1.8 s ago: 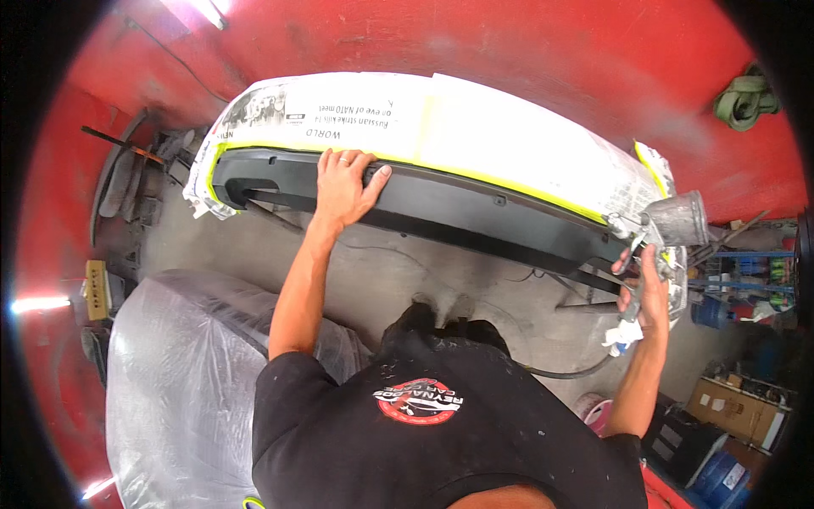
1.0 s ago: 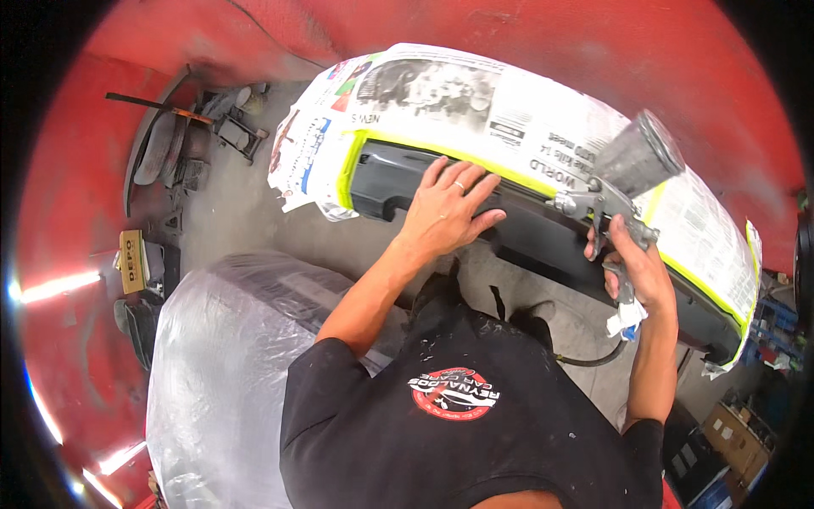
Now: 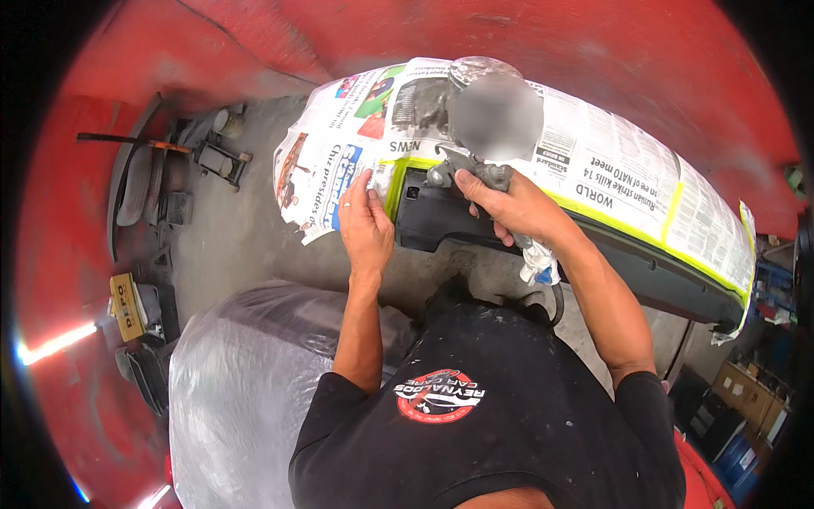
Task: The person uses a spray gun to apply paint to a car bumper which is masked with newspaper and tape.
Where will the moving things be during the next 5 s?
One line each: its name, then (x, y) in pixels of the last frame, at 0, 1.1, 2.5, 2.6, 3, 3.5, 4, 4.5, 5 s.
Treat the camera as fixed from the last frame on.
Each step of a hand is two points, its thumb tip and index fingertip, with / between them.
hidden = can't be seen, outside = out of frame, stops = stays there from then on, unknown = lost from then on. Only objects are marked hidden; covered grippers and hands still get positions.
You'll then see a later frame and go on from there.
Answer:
metal spray gun with paint cup: (486, 163) (435, 232) (504, 251) (504, 251) (476, 250) (483, 240) (470, 220) (515, 188) (558, 208)
left hand: (372, 193)/(366, 172) (420, 244)/(399, 228) (388, 256)/(401, 259) (383, 247)/(396, 245) (392, 235)/(404, 234) (399, 231)/(412, 237) (417, 247)/(404, 235) (438, 195)/(422, 170) (475, 194)/(473, 179)
right hand: (453, 172)/(470, 194) (429, 272)/(452, 250) (488, 292)/(504, 287) (490, 294)/(506, 292) (467, 296)/(485, 292) (472, 284)/(486, 283) (453, 263)/(472, 255) (491, 221)/(500, 229) (550, 231)/(543, 236)

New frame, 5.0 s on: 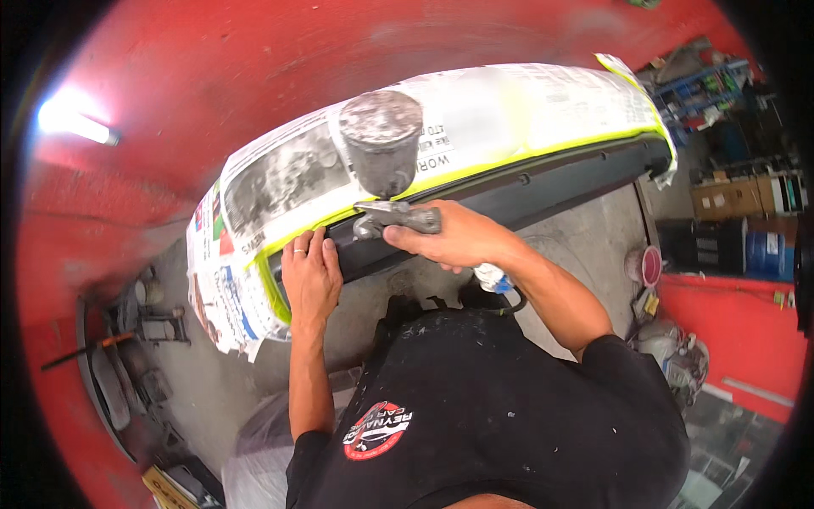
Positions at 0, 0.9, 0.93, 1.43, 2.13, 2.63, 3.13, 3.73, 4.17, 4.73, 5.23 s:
metal spray gun with paint cup: (389, 204) (501, 182) (496, 183) (532, 164) (636, 149) (553, 134) (477, 158) (488, 150) (588, 133) (572, 137) (519, 135)
left hand: (328, 241)/(321, 229) (384, 226)/(372, 210) (376, 228)/(364, 213) (462, 203)/(454, 185) (584, 170)/(576, 155) (398, 223)/(386, 210) (337, 233)/(333, 229) (343, 223)/(333, 218) (420, 194)/(407, 164) (444, 179)/(440, 134) (256, 260)/(248, 256)
right hand: (386, 232)/(400, 234) (492, 206)/(497, 232) (487, 206)/(494, 233) (524, 180)/(524, 207) (640, 156)/(622, 174) (560, 143)/(556, 169) (474, 174)/(493, 191) (485, 164)/(511, 181) (591, 134)/(594, 161) (576, 142)/(580, 168) (519, 143)/(534, 170)

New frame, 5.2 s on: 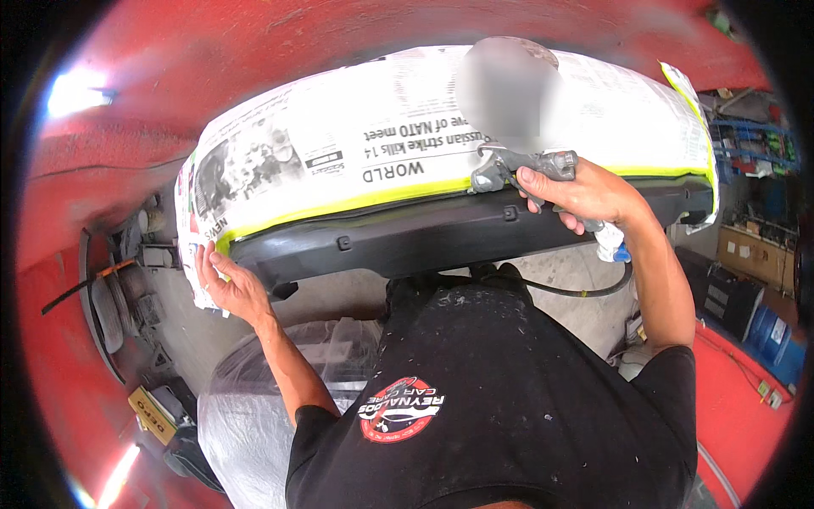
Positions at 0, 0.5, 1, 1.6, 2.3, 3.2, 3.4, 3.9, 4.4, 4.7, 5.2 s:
metal spray gun with paint cup: (519, 155) (499, 155) (585, 175) (661, 206) (682, 233) (666, 161) (657, 157) (659, 154) (627, 154) (608, 153) (614, 154)
left hand: (215, 251)/(211, 242) (233, 261)/(228, 248) (369, 202)/(359, 176) (551, 181)/(553, 102) (537, 164)/(532, 126) (561, 176)/(557, 166) (524, 196)/(507, 184) (569, 206)/(545, 180) (420, 211)/(393, 191) (428, 216)/(407, 191) (360, 241)/(336, 218)
right hand: (509, 173)/(530, 199) (487, 173)/(520, 199) (578, 181)/(581, 210) (652, 213)/(638, 233) (680, 245)/(657, 230) (667, 174)/(656, 201) (664, 168)/(649, 193) (662, 169)/(652, 191) (635, 171)/(623, 189) (613, 169)/(610, 193) (619, 167)/(614, 194)

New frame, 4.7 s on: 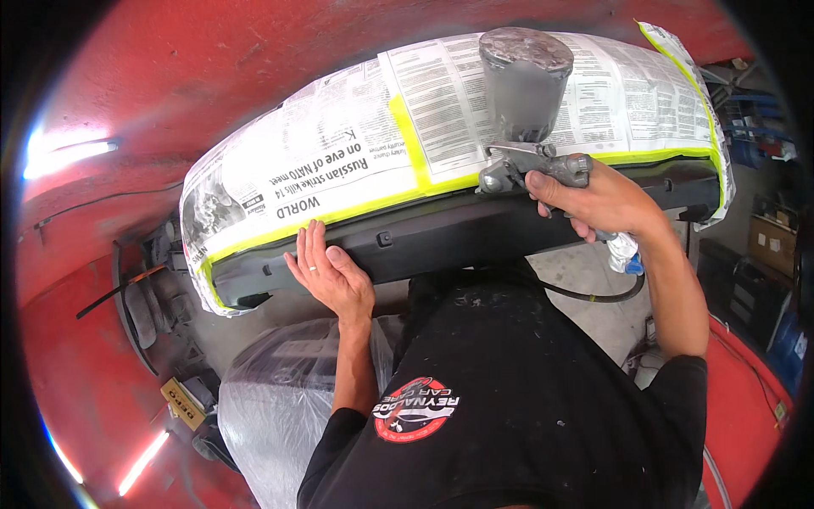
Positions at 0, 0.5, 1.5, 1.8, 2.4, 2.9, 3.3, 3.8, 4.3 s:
metal spray gun with paint cup: (528, 153) (525, 154) (520, 142) (507, 142) (515, 124) (550, 151) (474, 160) (499, 144) (601, 174)
left hand: (332, 246)/(320, 223) (288, 269)/(276, 248) (497, 248)/(474, 200) (348, 248)/(327, 231) (438, 243)/(420, 211) (426, 242)/(414, 207) (259, 265)/(253, 253) (461, 243)/(429, 213) (498, 232)/(502, 193)
right hand: (522, 174)/(545, 202) (520, 173)/(541, 205) (514, 159)/(534, 193) (503, 160)/(527, 193) (513, 138)/(530, 178) (550, 161)/(558, 197) (473, 180)/(506, 211) (497, 172)/(502, 203) (602, 200)/(599, 223)

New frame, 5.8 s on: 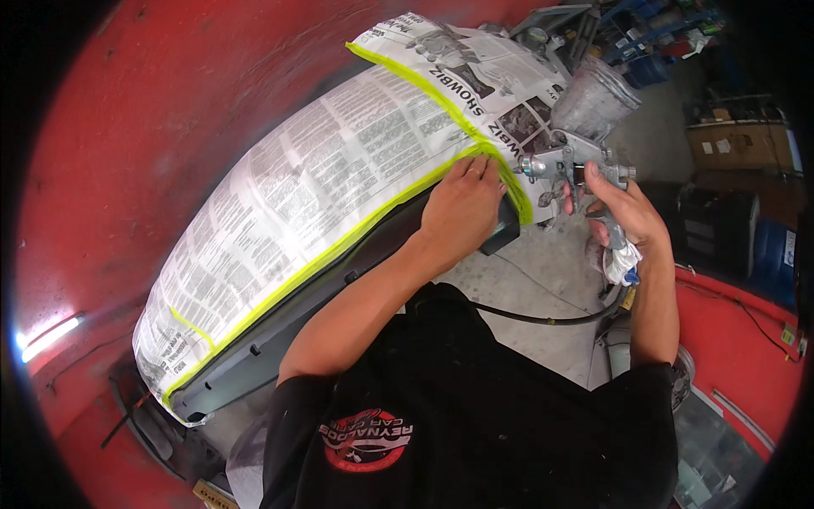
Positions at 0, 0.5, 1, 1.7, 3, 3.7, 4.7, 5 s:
metal spray gun with paint cup: (582, 153) (546, 140) (513, 140) (423, 175) (432, 197) (451, 178) (566, 154) (584, 165)
left hand: (500, 192)/(492, 170) (451, 227)/(436, 194) (284, 322)/(260, 309) (380, 273)/(358, 251) (390, 281)/(339, 251) (317, 309)/(293, 286) (480, 202)/(459, 172) (511, 178)/(497, 153)
right hand: (587, 156)/(574, 193) (548, 147)/(548, 182) (511, 146)/(524, 190) (425, 192)/(457, 216) (431, 219)/(452, 241) (445, 196)/(465, 226) (559, 163)/(546, 200) (578, 169)/(561, 200)

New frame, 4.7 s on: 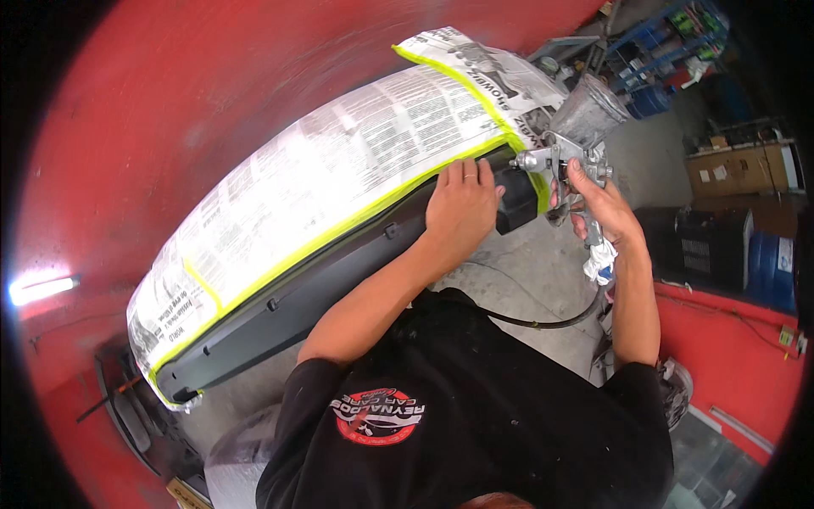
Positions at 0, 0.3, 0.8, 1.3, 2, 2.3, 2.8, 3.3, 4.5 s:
metal spray gun with paint cup: (572, 151) (587, 163) (580, 160) (528, 154) (292, 235) (213, 296) (183, 321) (182, 320) (151, 355)
left hand: (497, 192)/(480, 166) (523, 176)/(512, 155) (528, 184)/(519, 153) (455, 225)/(428, 205) (264, 328)/(249, 316) (217, 351)/(209, 343) (229, 343)/(220, 336) (200, 361)/(192, 353) (174, 375)/(168, 368)
right hand: (567, 156)/(555, 191) (582, 164)/(566, 193) (590, 161)/(565, 193) (549, 150)/(529, 195) (283, 236)/(335, 268) (199, 301)/(251, 318) (173, 331)/(217, 340) (168, 328)/(215, 341) (145, 366)/(173, 370)

